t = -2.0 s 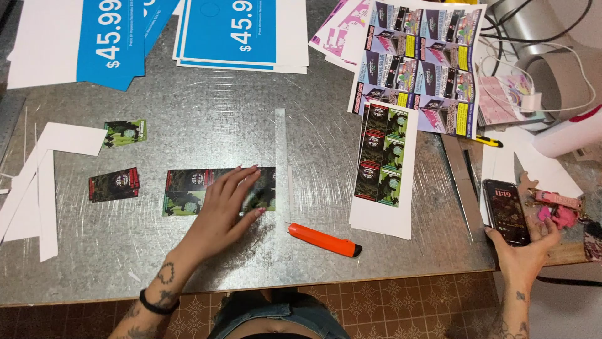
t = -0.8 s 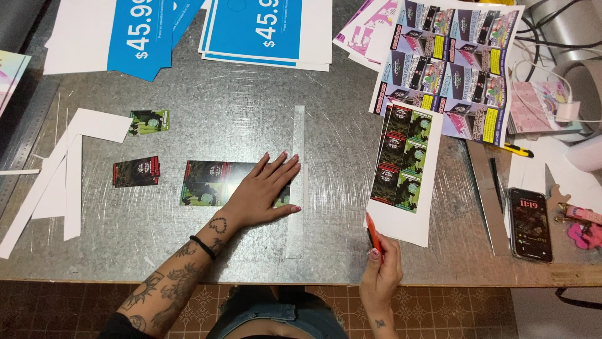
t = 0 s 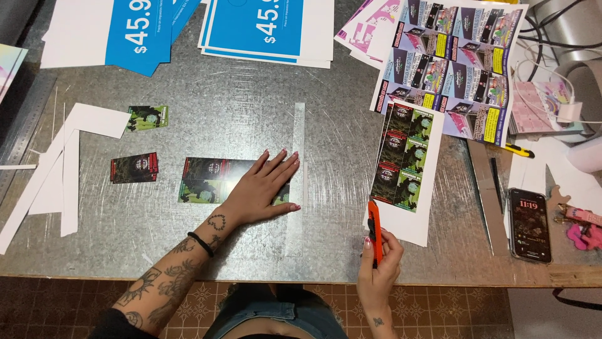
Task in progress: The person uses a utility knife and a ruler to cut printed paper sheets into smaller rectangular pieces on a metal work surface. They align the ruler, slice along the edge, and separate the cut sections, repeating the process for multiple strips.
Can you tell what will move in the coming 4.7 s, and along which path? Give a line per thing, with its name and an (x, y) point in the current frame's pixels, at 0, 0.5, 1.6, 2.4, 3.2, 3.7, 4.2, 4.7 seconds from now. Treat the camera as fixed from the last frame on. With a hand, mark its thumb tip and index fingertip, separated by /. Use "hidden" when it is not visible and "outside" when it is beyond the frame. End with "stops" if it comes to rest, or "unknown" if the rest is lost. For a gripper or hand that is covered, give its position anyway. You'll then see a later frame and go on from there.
orange utility knife: (375, 232) (375, 231) (372, 229) (304, 180) (331, 194) (327, 193) (306, 180) (302, 177)
left hand: (299, 208)/(301, 161) (299, 208)/(301, 161) (298, 209)/(301, 161) (299, 195)/(298, 157) stops
right hand: (368, 245)/(380, 233) (368, 245)/(380, 233) (365, 243)/(377, 233) (307, 198)/(309, 176) (330, 206)/(339, 190) (323, 205)/(331, 186) (307, 198)/(309, 174) (308, 196)/(307, 173)

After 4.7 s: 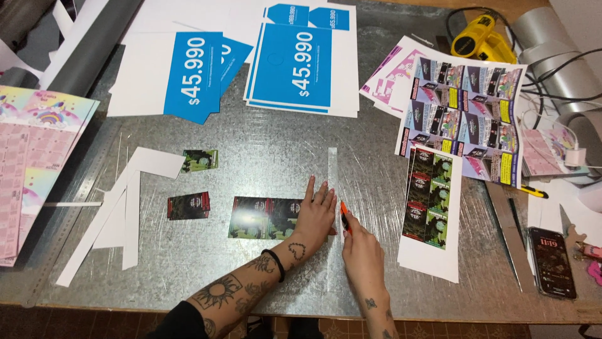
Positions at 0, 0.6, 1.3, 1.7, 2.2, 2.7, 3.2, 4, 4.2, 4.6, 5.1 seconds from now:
orange utility knife: (345, 218) (347, 266) (344, 213) (344, 225) (349, 273) (434, 320) (435, 314) (334, 333) (327, 329) (323, 333) outside
narrow metal ruler: (333, 218) (333, 218) (333, 218) (333, 218) (333, 218) (333, 218) (333, 218) (340, 222) (338, 222) (332, 229) (338, 259)
printed sheet of red and green cards: (278, 218) (278, 218) (278, 218) (278, 218) (278, 218) (278, 218) (278, 218) (278, 218) (284, 221) (283, 221) (293, 242)
left hand: (334, 233)/(337, 197) (338, 234)/(338, 197) (337, 234)/(335, 197) (336, 237)/(336, 199) (333, 235)/(339, 198) (375, 291)/(362, 237) (352, 316)/(373, 313) (230, 252)/(227, 205) (263, 247)/(263, 192) (264, 241)/(259, 196) (285, 287)/(258, 237)
right hand: (350, 235)/(347, 213) (353, 294)/(353, 263) (349, 233)/(349, 210) (348, 243)/(347, 217) (352, 299)/(355, 267) (429, 334)/(443, 309) (410, 317)/(426, 299) (342, 320)/(341, 300) outside/(341, 329) outside/(342, 335) outside

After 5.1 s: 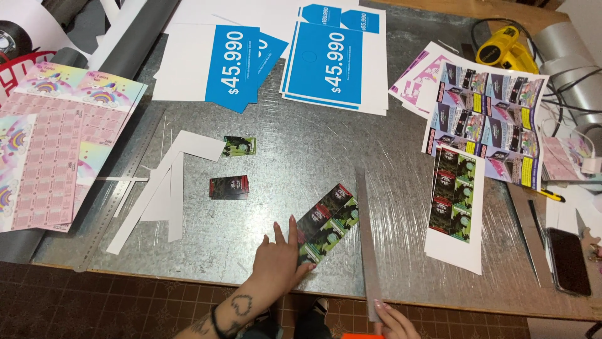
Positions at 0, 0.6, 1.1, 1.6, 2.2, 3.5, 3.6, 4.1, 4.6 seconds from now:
orange utility knife: (361, 336) (407, 326) (438, 312) (411, 305) (361, 289) (352, 285) stops
narrow metal ruler: (367, 243) (391, 219) (417, 197) (408, 187) (363, 193) (356, 200) stops
printed sheet of red and green cards: (323, 226) (320, 234) (335, 224) (350, 196) stops
left hand: (316, 266)/(292, 218) (328, 272)/(328, 219) (313, 267)/(325, 230) (358, 240)/(359, 209) (338, 215)/(331, 186) (354, 192)/(349, 166) stops
right hand: (374, 323)/(376, 325) (414, 285)/(419, 304) (444, 268)/(451, 281) (423, 258)/(432, 271) (369, 255)/(376, 263) (352, 272)/(357, 260) (348, 273)/(355, 253) (350, 271)/(356, 264) (352, 272)/(358, 269)

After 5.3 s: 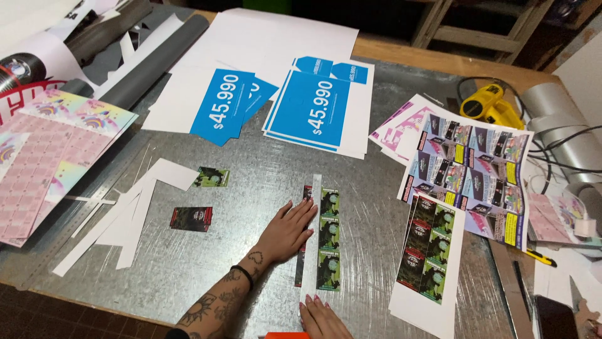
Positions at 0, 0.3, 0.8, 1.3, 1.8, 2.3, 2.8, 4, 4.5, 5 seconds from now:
orange utility knife: (287, 335) outside stops
left hand: (313, 231)/(318, 207) (313, 235)/(316, 208) (306, 271)/(316, 208) stops
right hand: (301, 325)/(300, 304) outside/(299, 306) outside/(295, 307) outside/(298, 308) stops

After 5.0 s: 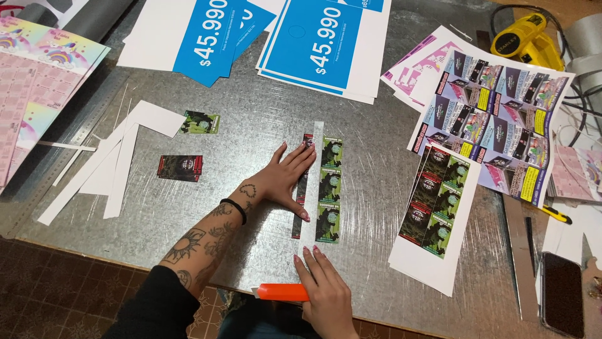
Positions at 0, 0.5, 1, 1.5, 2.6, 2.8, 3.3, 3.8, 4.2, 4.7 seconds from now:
orange utility knife: (283, 293) (283, 292) (286, 293) (343, 176) (327, 146) (326, 148) (323, 152) (319, 178) (319, 224) (324, 278)
left hand: (306, 221)/(317, 153) (305, 221)/(316, 154) (311, 225)/(318, 155) (308, 224)/(316, 161) (305, 190)/(313, 156) (304, 187)/(311, 155) (303, 184)/(310, 158) (303, 192)/(312, 160) (305, 230)/(316, 165) (308, 229)/(319, 166)
right hand: (317, 295)/(296, 257) (316, 294)/(295, 257) (320, 293)/(297, 257) (341, 192)/(343, 190) (323, 156)/(327, 143) (323, 158)/(326, 145) (318, 164)/(323, 150) (312, 192)/(318, 175) (318, 241)/(323, 217) (322, 302)/(330, 274)

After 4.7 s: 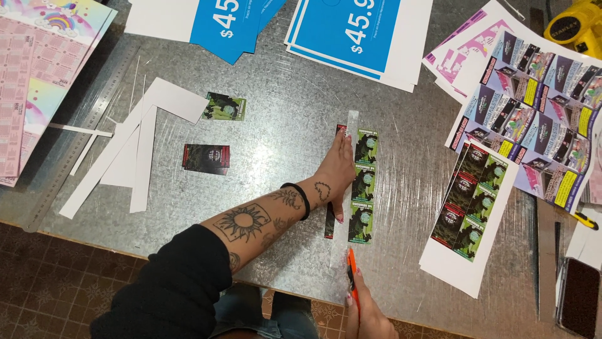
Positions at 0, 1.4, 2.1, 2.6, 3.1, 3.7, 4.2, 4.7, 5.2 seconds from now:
orange utility knife: (354, 275) (363, 154) (358, 209) (357, 268) (407, 212) (363, 144) (364, 177) (357, 254) (376, 273)
left hand: (338, 226)/(350, 158) (336, 224)/(350, 154) (336, 224)/(349, 155) (337, 226)/(352, 151) (337, 226)/(351, 153) (335, 222)/(350, 151) (338, 201)/(351, 148) (337, 225)/(352, 149) (331, 228)/(350, 150)
right hand: (351, 298)/(359, 271) (357, 168)/(361, 150) (358, 225)/(362, 198) (354, 287)/(362, 262) (405, 231)/(415, 205) (360, 157)/(364, 140) (361, 190)/(363, 173) (358, 273)/(362, 246) (376, 300)/(389, 272)

